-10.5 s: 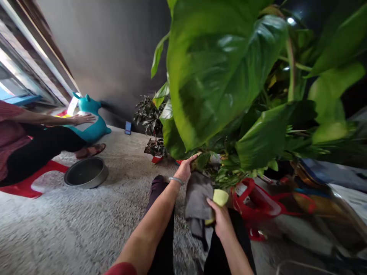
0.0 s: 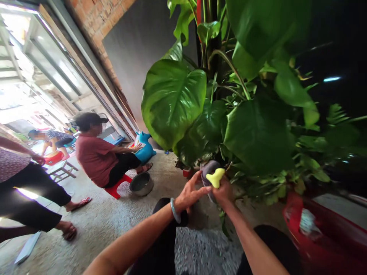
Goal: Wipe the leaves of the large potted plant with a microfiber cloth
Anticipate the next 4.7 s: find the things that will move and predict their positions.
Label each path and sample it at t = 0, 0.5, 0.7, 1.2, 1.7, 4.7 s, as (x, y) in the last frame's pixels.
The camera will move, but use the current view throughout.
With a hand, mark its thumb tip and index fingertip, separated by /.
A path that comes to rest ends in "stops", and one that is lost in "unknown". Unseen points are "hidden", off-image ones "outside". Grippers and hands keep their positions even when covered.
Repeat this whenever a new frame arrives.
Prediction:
gray and yellow microfiber cloth: (213, 176) (194, 203) (177, 191) (178, 160) (187, 162) (192, 144)
left hand: (211, 187)/(208, 175) (196, 191)/(191, 188) (181, 186)/(176, 180) (177, 150)/(172, 147) (190, 175)/(186, 167) (191, 148)/(191, 141)
right hand: (208, 182)/(211, 178) (206, 181)/(206, 187) (202, 167)/(203, 167) (194, 159)/(198, 162) (201, 161)/(207, 166) (212, 158)/(215, 157)

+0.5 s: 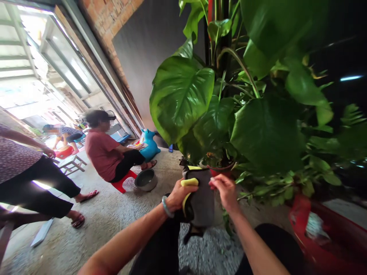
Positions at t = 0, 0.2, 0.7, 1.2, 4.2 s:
gray and yellow microfiber cloth: (199, 199) (183, 186) (184, 156) (193, 159) (198, 142)
left hand: (201, 187)/(196, 184) (187, 181)/(182, 175) (184, 146)/(179, 144) (196, 171)/(192, 163) (197, 145)/(198, 139)
right hand: (211, 178)/(211, 184) (207, 164)/(208, 165) (199, 156)/(203, 160) (206, 158)/(212, 164) (218, 157)/(221, 155)

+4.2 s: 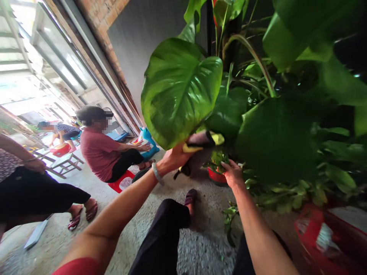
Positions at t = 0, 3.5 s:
gray and yellow microfiber cloth: (200, 145) (200, 194)
left hand: (198, 150)/(199, 142) (186, 191)/(194, 183)
right hand: (220, 161)/(223, 159) (239, 171)/(241, 169)

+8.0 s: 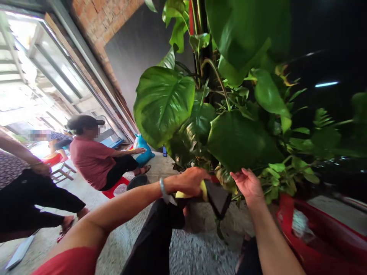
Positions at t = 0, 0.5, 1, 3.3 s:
gray and yellow microfiber cloth: (211, 196) (194, 176) (190, 169) (218, 153)
left hand: (201, 189)/(210, 186) (184, 170)/(190, 170) (181, 172)/(188, 167) (208, 157)/(213, 146)
right hand: (239, 169)/(246, 170) (236, 169)/(244, 173) (236, 168)/(244, 173) (227, 171)/(230, 168)

